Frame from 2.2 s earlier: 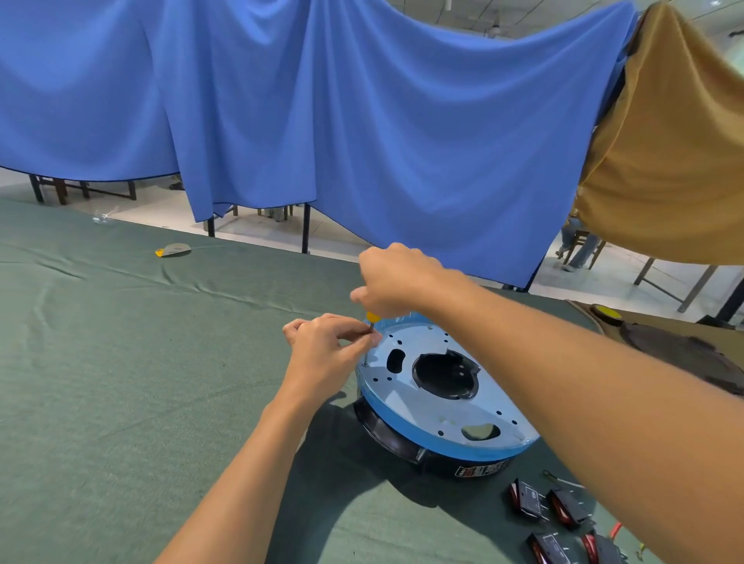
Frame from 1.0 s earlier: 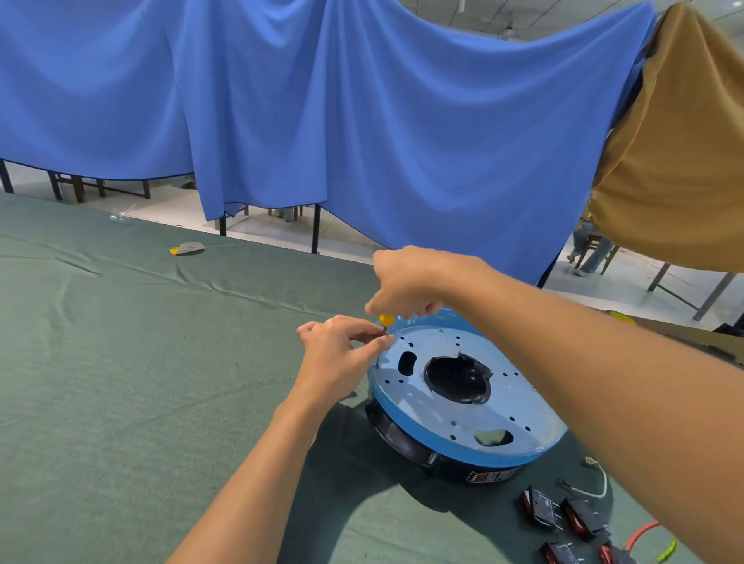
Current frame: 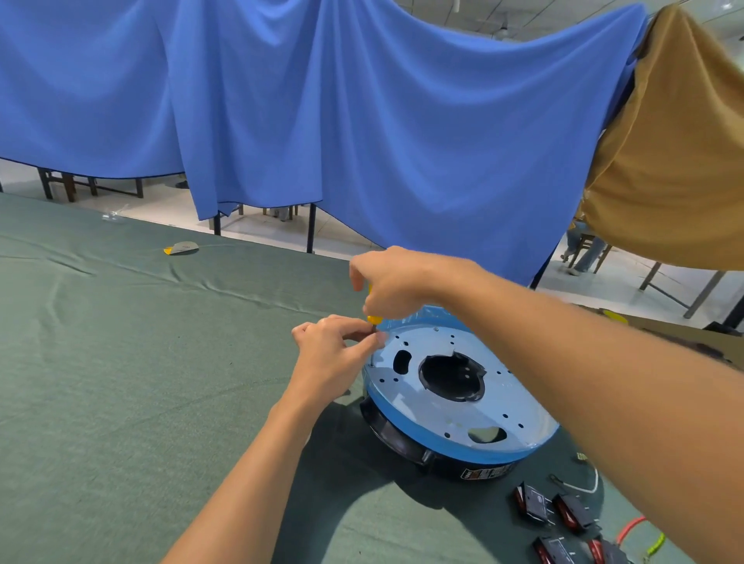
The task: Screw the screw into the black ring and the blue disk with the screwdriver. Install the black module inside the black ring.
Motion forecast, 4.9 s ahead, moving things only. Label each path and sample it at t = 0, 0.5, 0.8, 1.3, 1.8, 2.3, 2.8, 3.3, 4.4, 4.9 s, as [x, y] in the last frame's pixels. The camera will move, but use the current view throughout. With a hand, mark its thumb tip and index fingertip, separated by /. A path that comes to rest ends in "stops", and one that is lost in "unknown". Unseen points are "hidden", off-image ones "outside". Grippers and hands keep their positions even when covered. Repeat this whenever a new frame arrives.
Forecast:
yellow-handled screwdriver: [374, 319] [385, 318] [381, 317] [423, 319] [436, 294] [555, 327] [577, 385] [538, 378] [525, 396] [539, 419]
black ring and blue disk assembly: [456, 395] [456, 395] [456, 395] [448, 394] [452, 358] [434, 270] [447, 372] [443, 379] [442, 376] [433, 396]
left hand: [385, 329]/[387, 338] [390, 331]/[392, 333] [382, 341]/[393, 327] [366, 367]/[373, 372] [389, 299]/[398, 309] [423, 298]/[402, 244] [483, 430]/[480, 369] [485, 440]/[473, 389] [451, 409]/[422, 361] [427, 427]/[401, 388]
right hand: [369, 300]/[362, 288] [365, 294]/[388, 291] [370, 287]/[388, 290] [436, 302]/[430, 323] [451, 283]/[437, 296] [565, 321]/[549, 329] [581, 384]/[568, 386] [545, 379]/[535, 379] [532, 399]/[533, 399] [516, 469]/[510, 458]

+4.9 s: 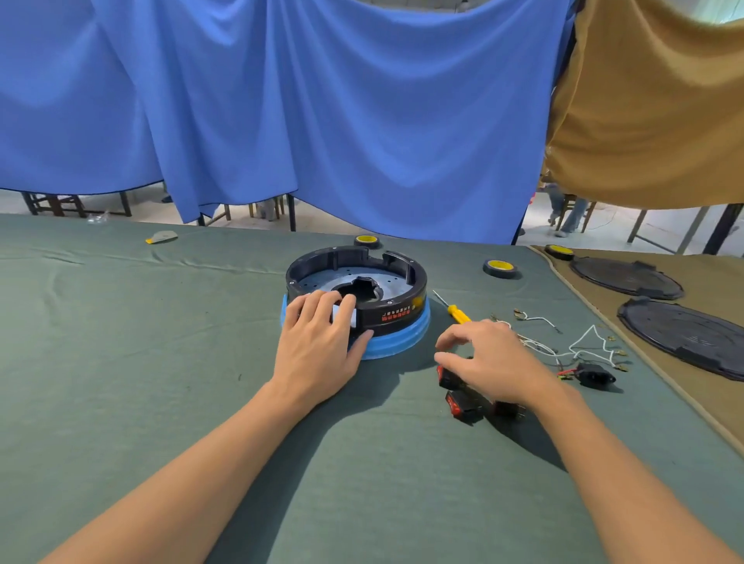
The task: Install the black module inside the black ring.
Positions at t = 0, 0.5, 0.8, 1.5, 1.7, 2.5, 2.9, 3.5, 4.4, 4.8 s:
black ring and blue disk assembly: [357, 300] [353, 306] [351, 307] [349, 317] [347, 320] [345, 322] [344, 324] stops
black module with red switch: [449, 377] [445, 372] [415, 338] [402, 334] [408, 329] [404, 337] [403, 335] [401, 341] [394, 341] [391, 341]
left hand: [362, 332]/[341, 306] [351, 324]/[338, 293] [346, 324]/[337, 302] [359, 329]/[351, 316] [373, 334]/[363, 323] [385, 333]/[375, 318] [380, 325]/[377, 320] [380, 322]/[378, 316] [391, 318]/[373, 322] [389, 313]/[370, 318]
right hand: [434, 352]/[433, 348] [432, 376]/[425, 353] [412, 347]/[404, 312] [401, 342]/[413, 335] [405, 341]/[407, 323] [395, 342]/[404, 333] [394, 337]/[403, 330] [386, 344]/[402, 340] [398, 333]/[400, 325] [401, 348]/[396, 333]

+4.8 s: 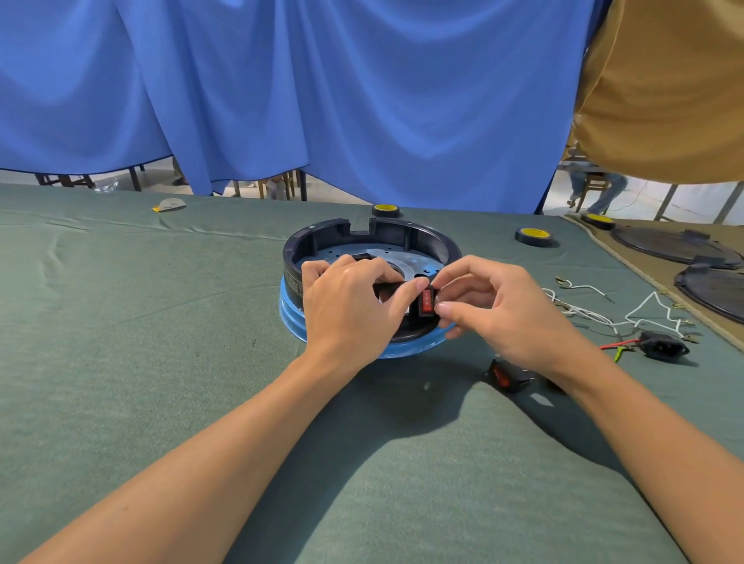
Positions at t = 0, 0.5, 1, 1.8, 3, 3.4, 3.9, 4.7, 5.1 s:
black module with red switch: [506, 376] [506, 376] [506, 376] [506, 376] [506, 376] [506, 376] [489, 369] [431, 313] [418, 307]
left hand: [426, 267]/[402, 275] [431, 286]/[402, 277] [425, 295]/[400, 273] [430, 297]/[401, 279] [437, 292]/[399, 287] [430, 280]/[401, 286] [409, 285]/[403, 280] [397, 278]/[398, 277] [394, 275]/[394, 276]
right hand: [438, 309]/[433, 292] [433, 305]/[424, 267] [433, 306]/[419, 274] [428, 289]/[422, 275] [455, 292]/[444, 272] [479, 340]/[489, 341] [476, 377]/[464, 358] [435, 328]/[426, 283] [418, 322]/[407, 256]

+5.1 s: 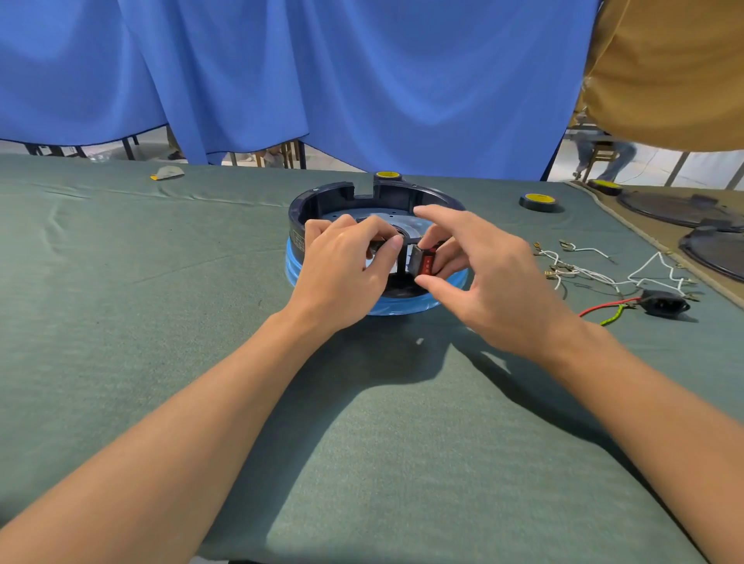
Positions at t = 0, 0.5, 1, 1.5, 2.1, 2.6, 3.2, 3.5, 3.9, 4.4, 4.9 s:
black module with red switch: [538, 306] [538, 306] [538, 306] [538, 306] [538, 306] [538, 306] [538, 306] [538, 306] [538, 306] [500, 267] [435, 253]
left hand: [398, 231]/[398, 235] [412, 240]/[407, 233] [425, 252]/[406, 233] [415, 241]/[402, 234] [418, 234]/[403, 235] [416, 229]/[402, 238] [409, 258]/[395, 229] [417, 249]/[397, 235] [422, 232]/[398, 237] [409, 246]/[400, 235] [402, 238]/[400, 237]
right hand: [422, 278]/[412, 211] [416, 285]/[406, 219] [414, 275]/[433, 192] [419, 272]/[417, 205] [428, 246]/[421, 221] [420, 239]/[418, 219] [424, 262]/[417, 225] [423, 260]/[416, 226] [509, 272]/[512, 269] [481, 277]/[475, 249] [435, 268]/[431, 241]

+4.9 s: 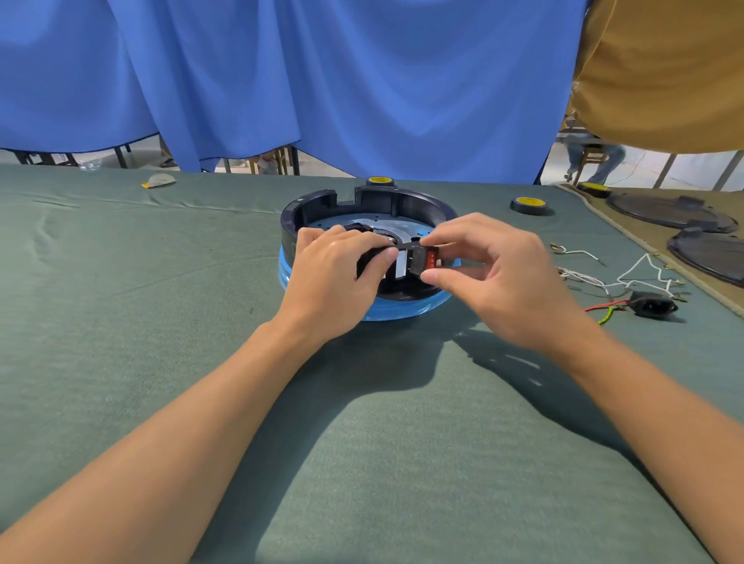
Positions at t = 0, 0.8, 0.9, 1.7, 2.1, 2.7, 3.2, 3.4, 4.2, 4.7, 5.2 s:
black module with red switch: hidden hidden hidden [436, 260] [436, 259] [436, 260] [437, 258] [437, 258] [438, 255] [446, 257] [458, 257]
black module with red switch: hidden hidden hidden [420, 261] [420, 262] [419, 261] [420, 261] [421, 261] [422, 261] [432, 262] [443, 262]
black module with red switch: [423, 259] [405, 270] [406, 269] [405, 266] [404, 265] [403, 266] [404, 267] [403, 267] [406, 265] [418, 269] [431, 268]
black module with red switch: [556, 332] [556, 332] [556, 332] [556, 332] [556, 332] [556, 332] [556, 332] [556, 332] [556, 332] [556, 332] [514, 312]
left hand: [393, 244]/[391, 243] [408, 254]/[399, 237] [409, 252]/[399, 237] [401, 241]/[396, 239] [399, 241]/[394, 236] [403, 243]/[397, 240] [405, 238]/[403, 243] [407, 252]/[395, 243] [403, 261]/[393, 242] [416, 254]/[395, 254] [427, 266]/[408, 248]
right hand: [425, 273]/[420, 247] [408, 283]/[404, 219] [408, 281]/[406, 214] [415, 272]/[405, 237] [410, 278]/[399, 232] [410, 266]/[396, 231] [410, 241]/[398, 236] [409, 241]/[397, 235] [507, 245]/[498, 250] [490, 312]/[502, 306] [498, 323]/[480, 297]

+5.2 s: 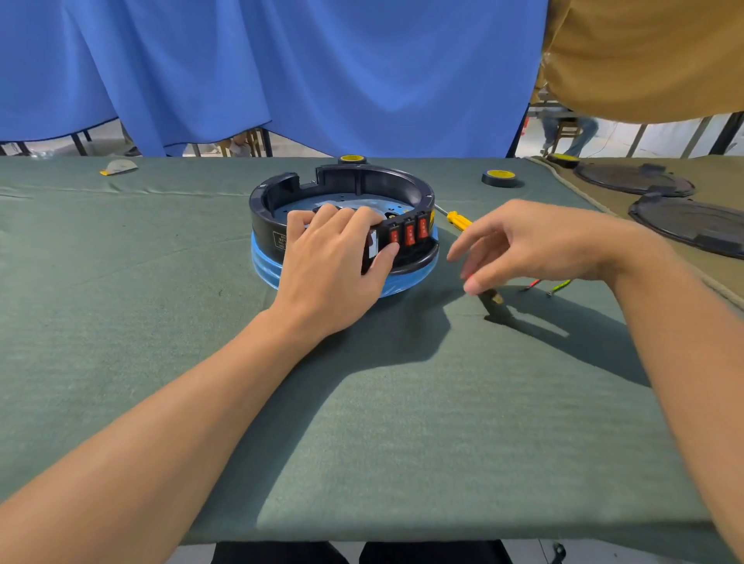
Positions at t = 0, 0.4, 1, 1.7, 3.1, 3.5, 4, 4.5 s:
black module with red switch: [423, 228] [423, 228] [422, 227] [420, 229] hidden [409, 235] [408, 234] hidden
black module with red switch: [409, 234] [409, 234] [407, 233] [407, 234] hidden [394, 241] stops
black module with red switch: [394, 237] [394, 238] [393, 240] [394, 243] hidden [380, 248] [380, 245] [385, 243]
black module with red switch: [477, 277] [402, 253] [434, 196] [420, 207] [371, 246] [363, 250] [366, 248] [375, 245]
left hand: [394, 238]/[375, 221] [365, 219]/[367, 222] [378, 218]/[370, 226] [395, 223]/[371, 190] [370, 214]/[369, 225] [375, 216]/[370, 222] [378, 226]/[366, 218] [374, 246]/[371, 216]
right hand: [465, 291]/[447, 266] [409, 267]/[395, 230] [431, 215]/[434, 169] [424, 200]/[423, 195] [367, 245]/[374, 233] [414, 222]/[406, 209] [372, 252]/[373, 219] [384, 250]/[379, 224]

